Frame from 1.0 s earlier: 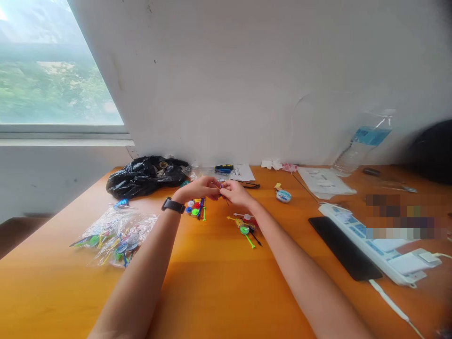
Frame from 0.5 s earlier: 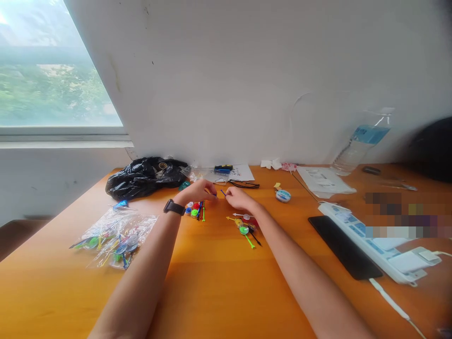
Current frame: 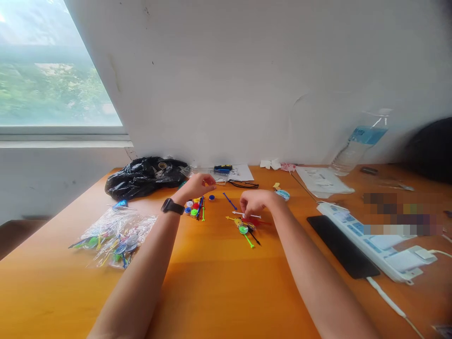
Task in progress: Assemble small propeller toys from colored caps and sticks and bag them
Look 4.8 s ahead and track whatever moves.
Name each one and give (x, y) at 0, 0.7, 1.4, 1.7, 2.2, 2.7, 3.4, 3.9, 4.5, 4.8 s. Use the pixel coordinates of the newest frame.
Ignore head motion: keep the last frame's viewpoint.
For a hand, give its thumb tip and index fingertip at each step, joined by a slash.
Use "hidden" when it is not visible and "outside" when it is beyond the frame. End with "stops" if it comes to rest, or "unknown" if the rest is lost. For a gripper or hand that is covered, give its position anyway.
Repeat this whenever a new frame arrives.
white plastic stick: (246, 215) (226, 195) (234, 202) stops
white round cap: (244, 216) (227, 211) (210, 205) stops
yellow plastic stick: (234, 219) (234, 219) (234, 219) (236, 220) (238, 221) (232, 203) (222, 175) (225, 190) (229, 206) (229, 205)
yellow round cap: (238, 222) (238, 222) (238, 222) (238, 222) (238, 220) (231, 205) (220, 180) (215, 196) (210, 213) (210, 212)
left hand: (215, 188)/(215, 186) (219, 197)/(220, 191) (209, 210)/(211, 205) (210, 208)/(212, 205) (216, 198)/(214, 195) (229, 185)/(228, 178) (223, 186)/(221, 183) (215, 210)/(214, 204) (208, 218)/(214, 215) (210, 219)/(214, 215)
right hand: (249, 222)/(248, 215) (220, 189)/(222, 189) (230, 207)/(234, 204) (235, 228)/(237, 219) (237, 220)/(239, 216) (220, 177)/(227, 176) (223, 182)/(222, 181) (225, 199)/(229, 199) stops

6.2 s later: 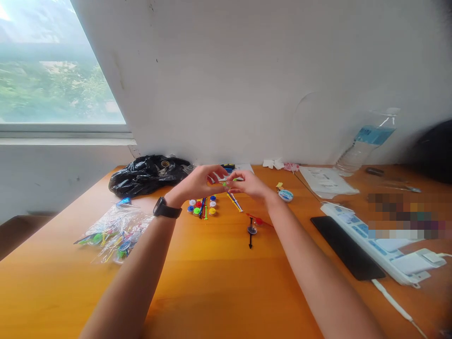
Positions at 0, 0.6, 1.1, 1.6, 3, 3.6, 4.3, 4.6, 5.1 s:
green plastic stick: (227, 183) (228, 177) (233, 191) (237, 201) stops
green round cap: (225, 185) hidden hidden hidden (223, 198) stops
black plastic stick: (251, 234) (251, 234) (251, 234) (251, 234) (230, 177) (230, 184) (234, 178) (238, 185) (244, 197)
black round cap: (252, 230) (252, 230) (252, 230) (252, 230) (230, 178) hidden hidden hidden (227, 208)
red round cap: (258, 220) (258, 220) (258, 220) (258, 220) (258, 220) (258, 220) (258, 220) (258, 220) (247, 198)
left hand: (229, 188)/(228, 179) (232, 177)/(229, 174) (228, 186)/(229, 186) (228, 200)/(230, 199) (231, 173)/(228, 176) (231, 178)/(230, 178) (228, 185)/(229, 187) (230, 211)/(231, 210) (226, 211)/(224, 209)
right hand: (224, 184)/(229, 183) (228, 175)/(228, 172) (228, 183)/(229, 185) (235, 198)/(234, 195) (234, 178)/(230, 174) (231, 183)/(229, 179) (233, 184)/(232, 183) (236, 197)/(238, 195) (257, 221)/(257, 215)

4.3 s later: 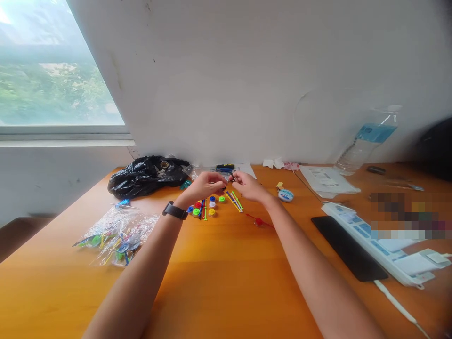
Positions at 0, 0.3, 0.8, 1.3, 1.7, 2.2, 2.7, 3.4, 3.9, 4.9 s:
green plastic stick: (237, 201) (237, 201) (237, 201) (237, 201) (237, 201) (237, 201) (236, 201) (224, 203) stops
black plastic stick: (233, 178) (237, 185) (243, 198) (243, 198) (243, 198) hidden hidden hidden hidden hidden
black round cap: hidden hidden (227, 208) (215, 206) stops
red plastic stick: (260, 221) (260, 221) (257, 219) (236, 174) (240, 192) (244, 206) (237, 210) (227, 215) (228, 215) (224, 217)
red round cap: (258, 222) (258, 222) (247, 201) (235, 176) (232, 196) (229, 217) hidden hidden hidden (218, 213)
left hand: (227, 186)/(228, 187) (230, 212)/(230, 211) (226, 212)/(224, 209) (239, 186)/(233, 180) (232, 187)/(230, 185) (229, 223)/(232, 221) (225, 218)/(228, 213) (216, 214)/(221, 203) (219, 208)/(221, 204) (192, 196)/(191, 194)
right hand: (232, 185)/(232, 184) (235, 197)/(238, 195) (257, 221)/(257, 216) (235, 180)/(235, 178) (236, 180)/(232, 181) (239, 196)/(238, 195) (235, 203)/(234, 197) (224, 210)/(221, 201) (223, 204)/(220, 204) (222, 206)/(219, 202)

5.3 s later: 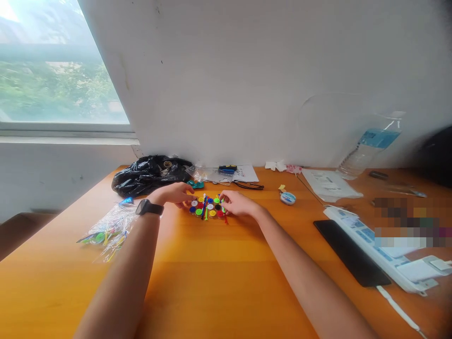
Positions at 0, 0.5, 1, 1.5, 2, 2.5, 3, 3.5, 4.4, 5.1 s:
clear plastic bag: (106, 231) (115, 224) (101, 196) (213, 179) (266, 200) (272, 215) (285, 184) (220, 175) hidden hidden
white plastic stick: hidden hidden hidden hidden hidden hidden (251, 224) (251, 224) (261, 225) (265, 225)
white round cap: hidden hidden hidden hidden (265, 190) (264, 205) (263, 221) stops
red plastic stick: hidden hidden (96, 204) (212, 180) (265, 208) (270, 229) (266, 232) stops
yellow cap-and-stick toy: hidden hidden hidden hidden (274, 200) (278, 219) (272, 221) stops
left hand: (196, 201)/(193, 195) (132, 213)/(139, 201) (98, 170)/(92, 172) (203, 147)/(204, 144) (245, 197)/(239, 201) (245, 224)/(243, 225) (248, 229)/(245, 228) (245, 226)/(243, 225) (225, 197)/(229, 197) (231, 202)/(228, 203)
right hand: (221, 206)/(220, 202) (227, 196)/(226, 195) (227, 190)/(226, 189) (221, 186)/(220, 172) (276, 200)/(268, 190) (281, 198)/(284, 199) (291, 169)/(291, 169) (239, 168)/(236, 166) (260, 223)/(253, 211) unknown

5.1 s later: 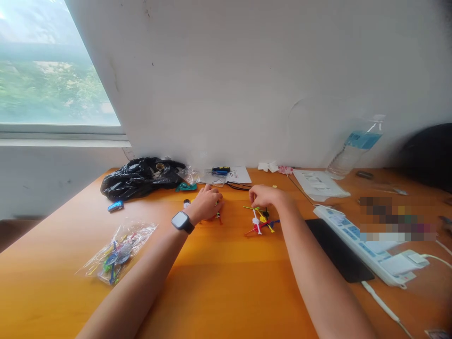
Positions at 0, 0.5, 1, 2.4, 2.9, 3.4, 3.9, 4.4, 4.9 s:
green plastic stick: hidden (252, 199) (233, 183) (239, 200) (241, 204) stops
green round cap: hidden (255, 199) (233, 182) hidden (226, 202) stops
white plastic stick: (258, 226) (258, 226) (258, 226) (258, 226) (258, 227) (258, 221) (234, 187) (240, 190) (242, 197)
white round cap: (256, 221) (256, 221) (256, 221) (256, 221) (256, 221) (256, 217) (232, 180) hidden hidden
left hand: (224, 203)/(221, 204) (226, 201)/(228, 193) (232, 185)/(234, 178) (227, 205)/(227, 203) (221, 214)/(218, 207) (218, 216)/(219, 208) (235, 184)/(234, 178) (235, 188)/(233, 186) (237, 202)/(238, 202)

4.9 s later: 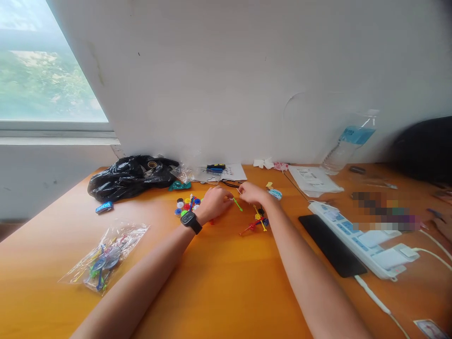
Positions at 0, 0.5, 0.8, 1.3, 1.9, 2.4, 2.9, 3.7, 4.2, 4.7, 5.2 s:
red plastic stick: (246, 230) (246, 230) (245, 228) (235, 177) hidden hidden hidden hidden hidden (238, 206) (238, 206)
red round cap: (252, 226) (252, 226) (251, 227) (234, 177) (230, 198) (227, 212) hidden hidden hidden hidden hidden
left hand: (232, 200)/(233, 200) (230, 201)/(231, 200) (228, 201)/(230, 202) (228, 174)/(233, 172) (221, 187)/(223, 185) (229, 217)/(227, 216) (221, 211)/(221, 210) (222, 208)/(221, 203) (222, 208)/(221, 203) (222, 203)/(223, 196) (214, 196)/(216, 192)
right hand: (239, 200)/(240, 196) (254, 219)/(246, 213) (257, 230)/(251, 224) (234, 181)/(235, 178) (220, 182)/(222, 181) (235, 200)/(235, 194) (236, 206)/(233, 198) (224, 204)/(229, 199) (224, 204)/(227, 200) (267, 217)/(260, 209) (267, 209)/(263, 205)

